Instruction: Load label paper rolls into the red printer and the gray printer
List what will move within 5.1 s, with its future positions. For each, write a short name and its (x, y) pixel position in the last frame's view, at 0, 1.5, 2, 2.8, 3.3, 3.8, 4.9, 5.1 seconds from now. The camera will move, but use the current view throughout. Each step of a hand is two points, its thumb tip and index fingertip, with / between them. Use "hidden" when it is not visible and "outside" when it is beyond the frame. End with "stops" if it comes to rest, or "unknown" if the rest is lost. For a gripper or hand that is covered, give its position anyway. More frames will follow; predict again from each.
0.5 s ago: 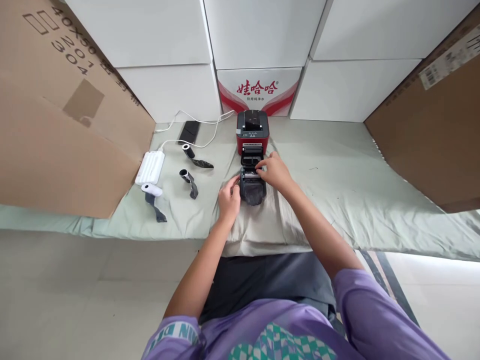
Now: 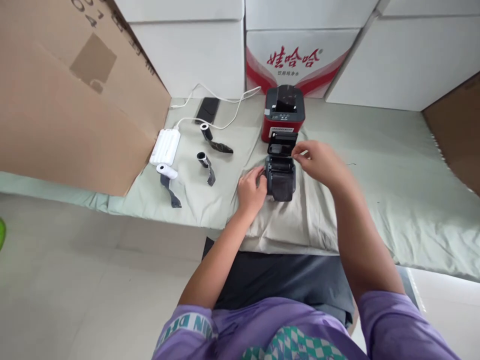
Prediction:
small gray printer: (281, 180) (281, 174) (283, 165) (286, 178) (287, 179) (286, 178) (290, 177) (293, 177)
black label roll with white core: (206, 131) (206, 131) (208, 130) (296, 134) (297, 139) (286, 154) (288, 165) (290, 164)
thin label roll with dark tail: (299, 155) (178, 161) (180, 165) stops
left hand: (261, 176)/(266, 167) (264, 178)/(267, 170) (264, 179)/(268, 181) (260, 177)/(265, 171) stops
right hand: (286, 153)/(286, 157) (174, 170)/(177, 167) (211, 130)/(206, 123) (301, 144)/(302, 131) (290, 150)/(293, 140) (288, 163)/(294, 154) (286, 172)/(287, 174) (301, 165)/(288, 178)

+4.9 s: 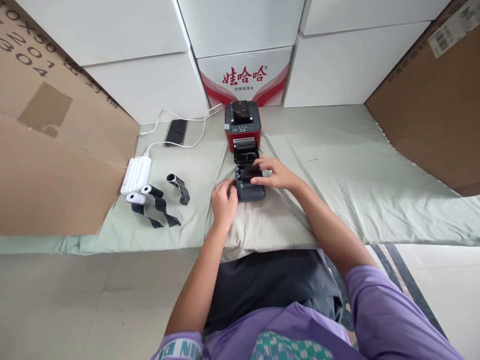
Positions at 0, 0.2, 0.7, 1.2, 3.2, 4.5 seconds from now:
small gray printer: (250, 184) (250, 184) (250, 181) (250, 182) (325, 168) (325, 168)
red printer with dark lid: (242, 123) (242, 123) (242, 123) (242, 123) (245, 152) (251, 177)
left hand: (231, 187)/(237, 180) (232, 187)/(237, 180) (232, 153)/(238, 150) (241, 175)/(239, 160) (227, 155)/(231, 148) (231, 175)/(234, 165)
right hand: (249, 179)/(253, 180) (258, 172)/(253, 185) (255, 160)/(251, 161) (255, 177)/(249, 156) (244, 173)/(258, 141) (287, 145)/(281, 149)

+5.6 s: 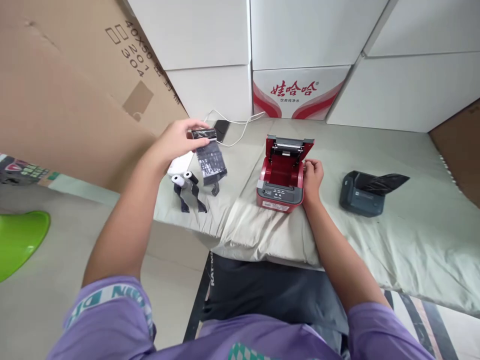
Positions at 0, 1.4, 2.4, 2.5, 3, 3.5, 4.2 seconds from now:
white label roll with dark tail: (178, 180) (179, 181) (268, 157) (284, 164) (289, 172) (289, 174) hidden
glossy black label roll: (204, 134) (204, 163) stops
left hand: (208, 141)/(207, 129) (206, 168)/(204, 155) (261, 164)/(258, 154) (274, 171)/(275, 162) (277, 175)/(284, 168) (277, 174)/(278, 176) (265, 168)/(265, 160)
right hand: (307, 163)/(306, 162) (306, 160)/(306, 162) (305, 162)/(305, 162) (306, 162)/(305, 162) (306, 160)/(303, 162) (307, 158)/(302, 160) (296, 169)/(298, 153)

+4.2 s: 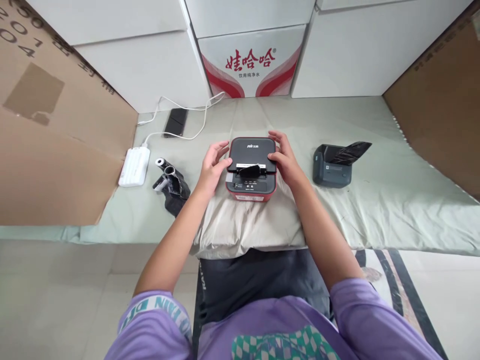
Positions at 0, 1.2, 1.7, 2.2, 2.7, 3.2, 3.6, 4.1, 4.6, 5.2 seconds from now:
small gray printer: (332, 167) (332, 167) (332, 167) (329, 165) (245, 181) stops
red printer with dark lid: (251, 169) (241, 119) (247, 122) stops
left hand: (233, 157)/(231, 147) (224, 119)/(228, 103) (218, 127)/(226, 122) (239, 163)/(243, 151) (232, 180)/(237, 171) (232, 184)/(237, 176) (228, 182)/(237, 178) stops
right hand: (266, 152)/(266, 133) (241, 140)/(253, 104) (275, 151)/(289, 125) (308, 179)/(346, 159) (235, 197)/(259, 169) (236, 201)/(261, 174) (236, 200)/(257, 176) (243, 196)/(256, 172) (256, 168)/(255, 153) (249, 158)/(244, 151)

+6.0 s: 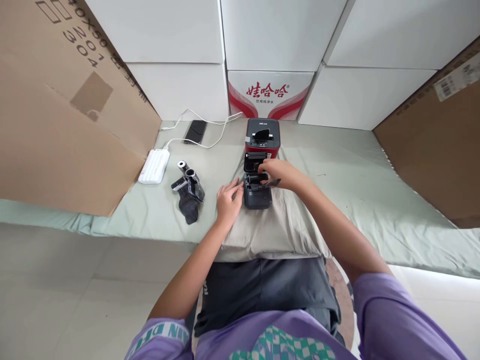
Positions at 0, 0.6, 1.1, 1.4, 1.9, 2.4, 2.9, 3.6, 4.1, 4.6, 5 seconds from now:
small gray printer: (257, 191) (259, 186) (260, 183) (259, 184) (259, 193) (259, 193) (258, 191) (256, 191) (272, 190) (328, 185) (325, 181)
black label roll with white core: (259, 178) (206, 157) (207, 162) stops
thin label roll with dark tail: (179, 183) (179, 183) (179, 183) (158, 174) (257, 175) (257, 181) hidden hidden hidden hidden hidden
right hand: (264, 182)/(259, 176) (208, 158)/(205, 152) (176, 178)/(174, 174) (158, 182)/(160, 179) (256, 178)/(252, 173) (257, 172)/(259, 172) (262, 181)/(259, 170) (261, 184)/(257, 170) unknown

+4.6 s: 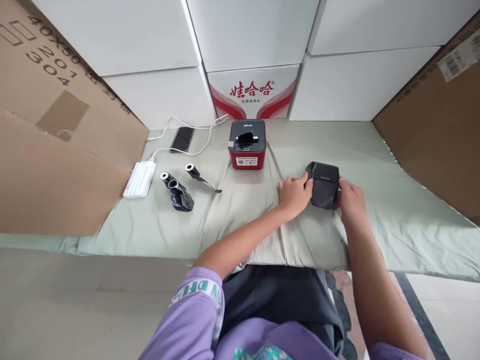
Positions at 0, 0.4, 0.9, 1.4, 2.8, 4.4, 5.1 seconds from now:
red printer with dark lid: (247, 144) (248, 144) (249, 143) (257, 193) (254, 198) stops
left hand: (311, 180)/(309, 173) (241, 152)/(236, 141) (236, 145)/(235, 139) (245, 212)/(239, 190) (238, 192)/(237, 196) (188, 175)/(194, 165) unknown
right hand: (340, 176)/(327, 178) (326, 168)/(324, 161) (244, 160)/(261, 137) (254, 226)/(277, 189) (282, 170)/(270, 166) (277, 171)/(271, 170) (277, 171)/(270, 171)

